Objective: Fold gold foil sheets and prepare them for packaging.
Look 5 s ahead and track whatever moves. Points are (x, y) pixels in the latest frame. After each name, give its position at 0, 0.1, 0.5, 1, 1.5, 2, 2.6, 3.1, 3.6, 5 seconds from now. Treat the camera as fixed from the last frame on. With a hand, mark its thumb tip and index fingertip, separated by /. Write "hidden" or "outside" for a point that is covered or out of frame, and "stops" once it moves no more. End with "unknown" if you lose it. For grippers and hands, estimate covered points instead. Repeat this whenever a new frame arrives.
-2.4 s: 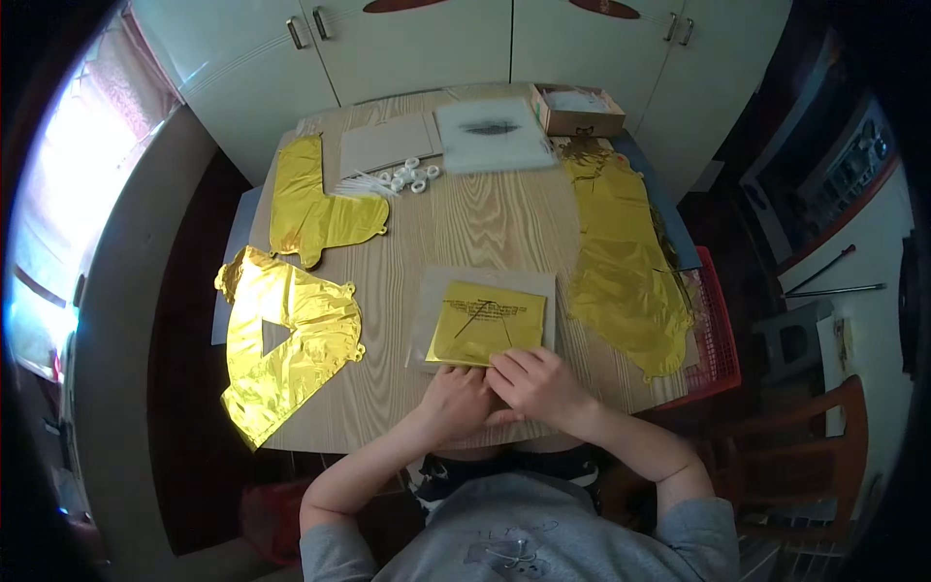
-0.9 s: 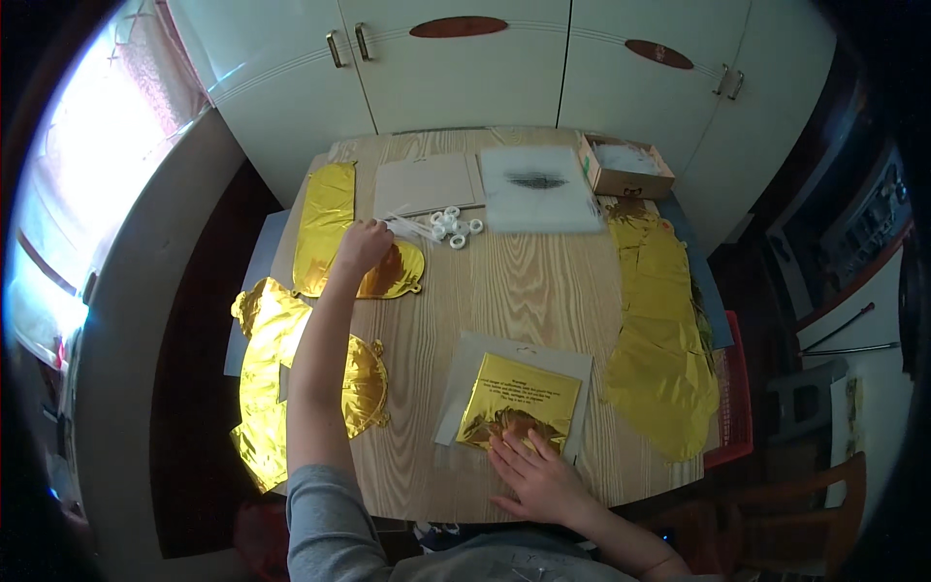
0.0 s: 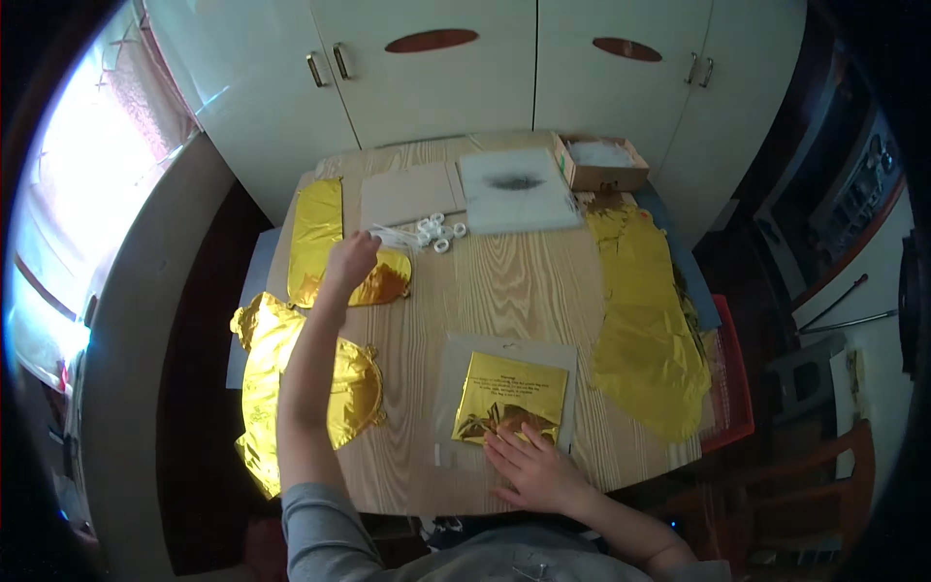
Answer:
clear packet with folded gold foil: (509, 397) (515, 402) (524, 416) (519, 416) (518, 417) (519, 419) (520, 420) (521, 429) (523, 431) (520, 444)
thin translucent straw: (375, 233) (385, 267) (465, 484) (457, 469) hidden hidden hidden hidden hidden hidden
left hand: (370, 248)/(369, 248) (378, 264)/(377, 264) (451, 500)/(449, 491) (454, 483)/(451, 474) (463, 490)/(459, 473) (454, 473)/(455, 461) (463, 471)/(462, 457) (452, 490)/(458, 476) (449, 499)/(452, 493) (458, 513)/(462, 504)
right hand: (495, 490)/(492, 449) (501, 494)/(497, 455) (507, 477)/(499, 453) (505, 468)/(501, 459) (501, 473)/(499, 461) (501, 475)/(499, 465) (560, 401)/(556, 377) (511, 505)/(500, 489) (476, 517)/(477, 509) (686, 472)/(698, 461)

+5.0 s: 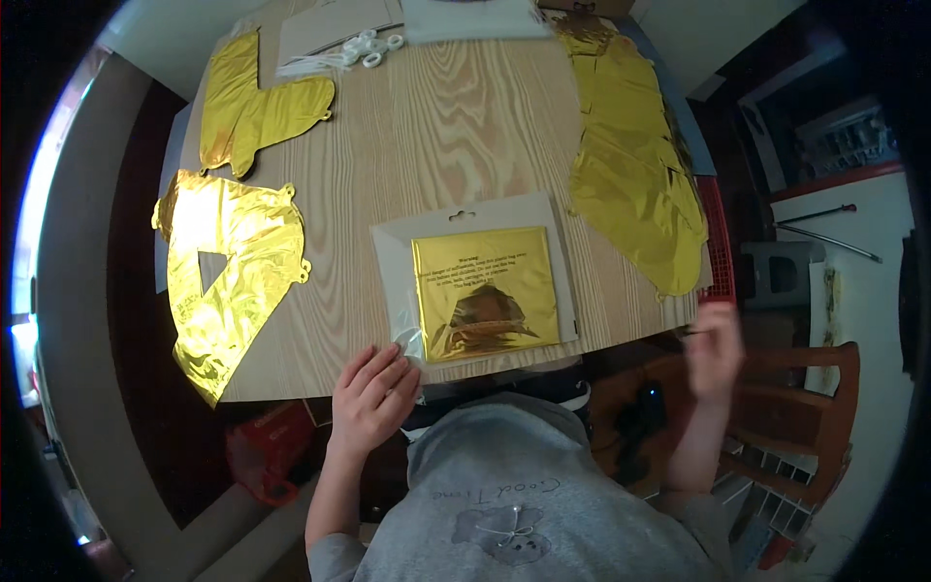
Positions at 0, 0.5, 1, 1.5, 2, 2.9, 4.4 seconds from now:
left hand: (414, 384)/(416, 373) (413, 382)/(414, 372) (413, 381)/(414, 375) (416, 389)/(412, 383) (414, 388)/(416, 383) (412, 381)/(406, 385) (473, 394)/(475, 353)
right hand: (689, 337)/(702, 325) (564, 340)/(563, 312) (566, 329)/(566, 305) (568, 365)/(573, 330) (566, 365)/(577, 344) (563, 353)/(576, 349) (526, 376)/(502, 348)

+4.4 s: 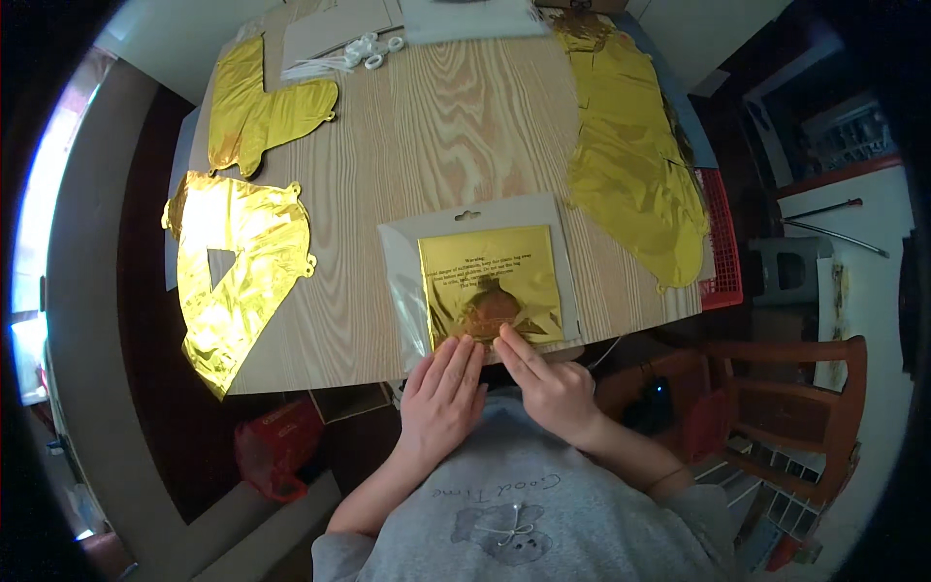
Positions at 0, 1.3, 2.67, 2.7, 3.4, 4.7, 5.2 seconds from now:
clear packet with folded gold foil: (483, 284) (480, 277) (483, 288) (485, 289) (474, 272) (475, 271) (466, 252)
left hand: (476, 386)/(478, 345) (514, 313)/(473, 247) (389, 265)/(363, 227) (390, 264)/(364, 227) (389, 323)/(356, 272) (391, 241)/(396, 229) (397, 226)/(396, 214)
right hand: (528, 368)/(504, 339) (516, 277)/(525, 228) (554, 233)/(548, 220) (551, 234)/(542, 224) (592, 246)/(580, 238) (531, 211)/(522, 207) (522, 207)/(515, 202)

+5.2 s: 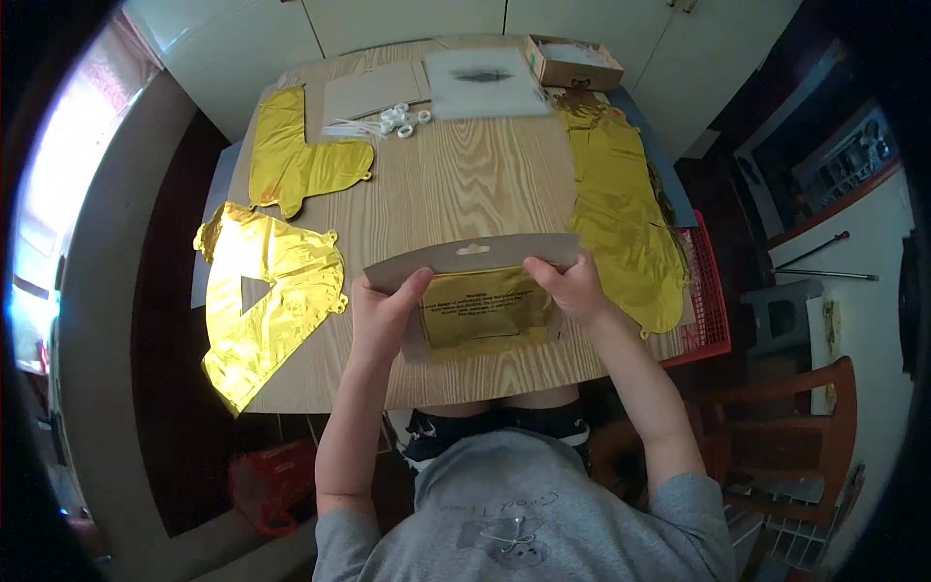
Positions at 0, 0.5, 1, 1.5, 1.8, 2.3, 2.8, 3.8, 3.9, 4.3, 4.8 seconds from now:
clear packet with folded gold foil: (480, 298) (480, 311) (502, 330) (648, 421) (728, 363) hidden hidden hidden hidden hidden hidden
left hand: (425, 272)/(424, 263) (416, 273)/(414, 265) (451, 295)/(453, 288) (604, 456)/(630, 444) (597, 476)/(629, 449) (537, 440)/(542, 424) (573, 455)/(577, 426) (354, 423)/(348, 427) (357, 427)/(352, 430) (348, 425)/(345, 419) (229, 430)/(213, 424)
right hand: (526, 262)/(520, 259) (536, 243)/(518, 251) (560, 282)/(550, 277) (661, 438)/(649, 435) (739, 382)/(736, 382) (657, 335)/(657, 333) (598, 422)/(581, 445) (457, 443)/(448, 432) (453, 436)/(439, 424) outside outside

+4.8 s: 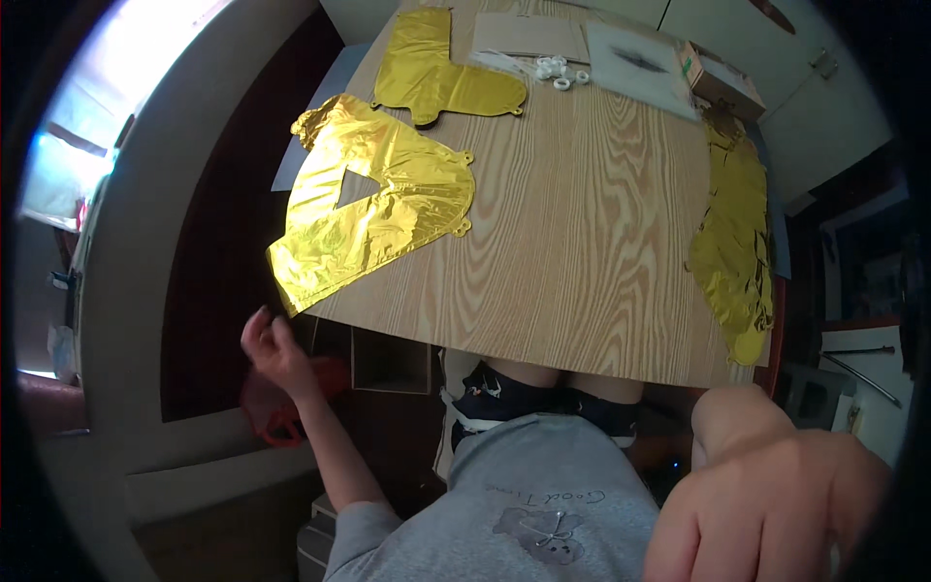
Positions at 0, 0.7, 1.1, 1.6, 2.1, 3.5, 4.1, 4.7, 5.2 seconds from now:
gold foil letter A balloon: (375, 196) (379, 184) (368, 181) (362, 185) (362, 187) (367, 186) (369, 179) stops
left hand: (279, 321)/(262, 310) (462, 227)/(448, 197) (436, 200)/(434, 200) (440, 205)/(437, 202) (429, 203)/(437, 206) (425, 202)/(423, 206) (405, 191)/(406, 194) (371, 187)/(379, 186) (366, 187)/(375, 186)

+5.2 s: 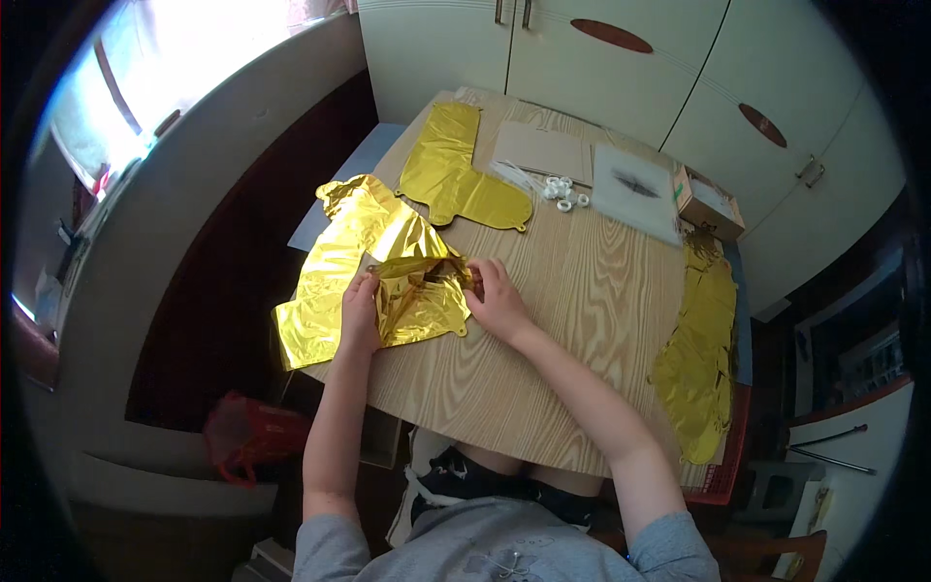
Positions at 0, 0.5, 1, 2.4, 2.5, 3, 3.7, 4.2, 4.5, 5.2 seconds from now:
gold foil letter A balloon: (375, 262) (374, 263) (373, 262) (344, 265) (338, 259) (314, 262) (255, 252) (175, 290) (148, 331) (162, 353)
stack of gold foil letter A balloons: (419, 310) (419, 310) (419, 310) (419, 310) (419, 310) (419, 310) (419, 310) (419, 310) (391, 279) (389, 284)
left hand: (372, 275)/(380, 276) (372, 274)/(381, 271) (364, 274)/(379, 272) (297, 255)/(303, 261) (286, 251)/(293, 254) (243, 248)/(250, 249) (174, 240)/(181, 238) (88, 280)/(96, 276) (63, 302)/(69, 297) (80, 310)/(87, 296)
right hand: (466, 287)/(468, 269) (463, 286)/(464, 272) (469, 281)/(474, 277) (453, 263)/(454, 262) (454, 264)/(455, 261) (451, 260)/(462, 258) (453, 260)/(465, 259) (454, 259)/(464, 264) (452, 259)/(454, 263) (455, 245)/(470, 245)

